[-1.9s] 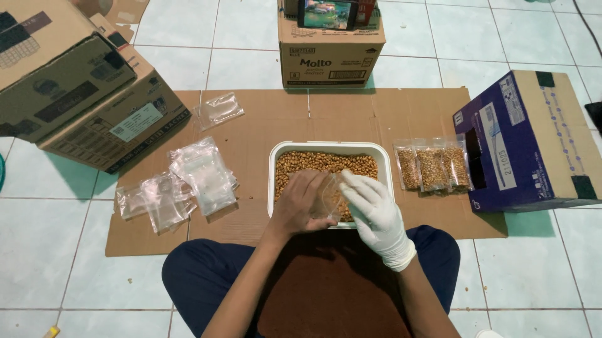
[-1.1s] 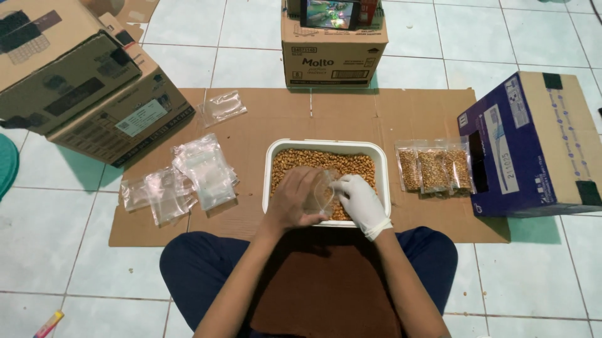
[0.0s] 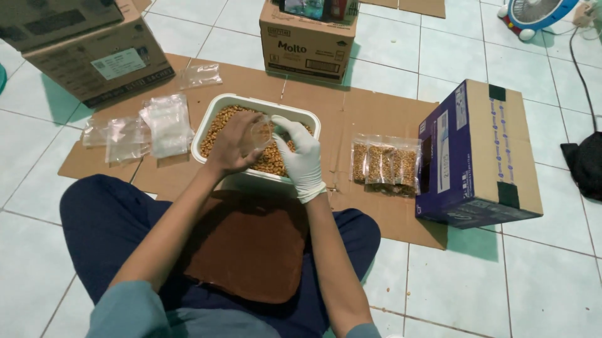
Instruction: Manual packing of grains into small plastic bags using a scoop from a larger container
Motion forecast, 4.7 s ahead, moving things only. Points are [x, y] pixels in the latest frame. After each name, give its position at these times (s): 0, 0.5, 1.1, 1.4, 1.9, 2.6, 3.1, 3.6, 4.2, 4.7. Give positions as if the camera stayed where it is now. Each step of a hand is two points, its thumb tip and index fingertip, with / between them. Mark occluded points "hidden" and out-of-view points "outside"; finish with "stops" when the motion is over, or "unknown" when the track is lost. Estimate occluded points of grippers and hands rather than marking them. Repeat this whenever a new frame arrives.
small clear plastic bag partly filled with grains: [257, 134] [259, 127] [254, 118] [256, 120] [257, 119] [249, 125] [250, 132] [246, 129] [243, 124] [240, 123]
left hand: [265, 153]/[263, 116] [262, 144]/[261, 111] [257, 137]/[256, 103] [258, 137]/[258, 103] [257, 136]/[258, 102] [256, 153]/[250, 106] [247, 156]/[252, 117] [247, 151]/[256, 111] [241, 146]/[252, 113] [234, 139]/[249, 111]
right hand: [274, 132]/[274, 116] [294, 143]/[284, 132] [273, 160]/[270, 159] [271, 157]/[268, 156] [278, 154]/[268, 150] [274, 118]/[276, 98] [274, 123]/[262, 112] [261, 151]/[268, 144] [266, 147]/[261, 137] [248, 107]/[249, 97]

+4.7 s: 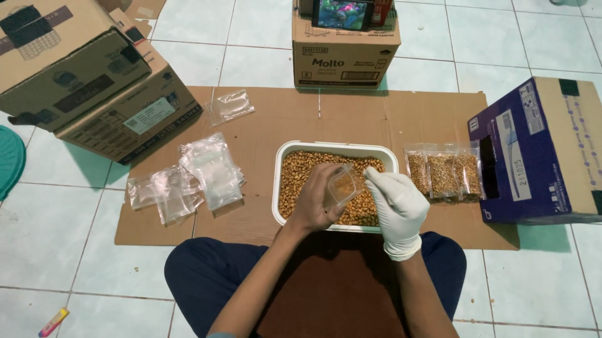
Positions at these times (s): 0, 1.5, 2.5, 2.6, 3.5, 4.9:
right hand: [364, 179]/[368, 172] [347, 195]/[343, 188] [367, 185]/[365, 178] [374, 181]/[374, 176] [359, 194]/[351, 190] [337, 209]/[334, 196]

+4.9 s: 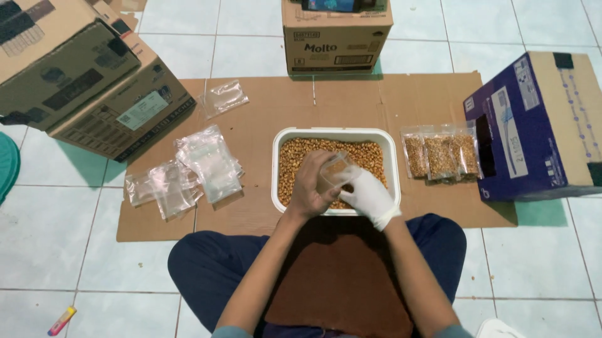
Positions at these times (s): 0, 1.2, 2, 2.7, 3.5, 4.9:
small clear plastic bag partly filled with grains: [334, 173] [332, 174] [332, 172] [331, 171] [332, 170] [346, 169]
left hand: [342, 193]/[336, 154] [337, 204]/[333, 155] [337, 201]/[334, 154] [336, 201]/[332, 154] [337, 200]/[333, 153] [356, 194]/[343, 149]
right hand: [335, 193]/[331, 181] [363, 161]/[362, 153] [342, 184]/[344, 167] [349, 168]/[343, 162] [340, 185]/[336, 180] [369, 168]/[364, 163]

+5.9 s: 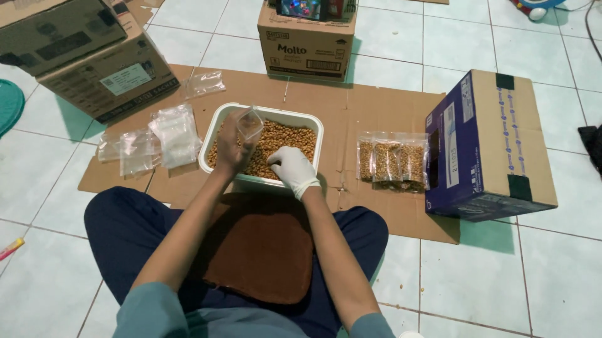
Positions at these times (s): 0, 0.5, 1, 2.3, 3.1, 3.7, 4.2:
small clear plastic bag partly filled with grains: [248, 125] [250, 124] [257, 131] [261, 143] [263, 135] stops
left hand: [249, 148]/[253, 110] [251, 147]/[252, 110] [256, 152]/[261, 122] [267, 157]/[267, 124] [263, 152]/[265, 124] [263, 153]/[265, 123] [266, 155]/[267, 123]
right hand: [272, 165]/[266, 162] [274, 166]/[268, 163] [284, 136]/[283, 126] [274, 140]/[268, 129] [274, 167]/[271, 165] [274, 155]/[270, 152] [278, 130]/[273, 121]

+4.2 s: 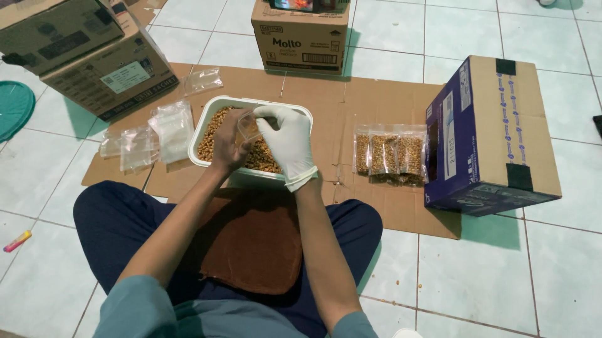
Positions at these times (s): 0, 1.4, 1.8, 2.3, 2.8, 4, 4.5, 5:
left hand: [249, 145]/[253, 113] [243, 141]/[250, 111] [243, 140]/[250, 113] [243, 143]/[249, 114] [242, 144]/[248, 114] [244, 162]/[249, 114] [239, 158]/[243, 110] [238, 157]/[243, 110]
right hand: [261, 119]/[255, 110] [272, 153]/[267, 148] [269, 158]/[265, 160] [274, 121]/[268, 117] [247, 118]/[246, 110] [253, 152]/[258, 147] [257, 149]/[259, 146] [264, 150]/[260, 143]

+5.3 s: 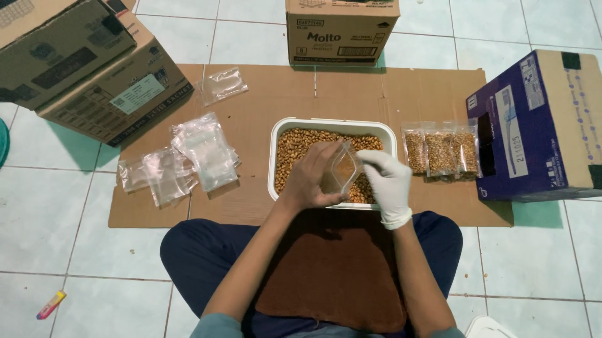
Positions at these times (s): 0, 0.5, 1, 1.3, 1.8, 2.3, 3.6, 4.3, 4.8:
left hand: [351, 200]/[342, 144] [350, 201]/[343, 145] [351, 197]/[343, 145] [350, 188]/[346, 143] [352, 193]/[346, 142] stops
right hand: [362, 163]/[357, 156] [367, 167]/[356, 167] [375, 168]/[366, 153] [345, 179]/[342, 159] [343, 175]/[341, 168] [373, 157]/[380, 148] [326, 179]/[327, 161] [334, 177]/[339, 167] [371, 158]/[368, 153]

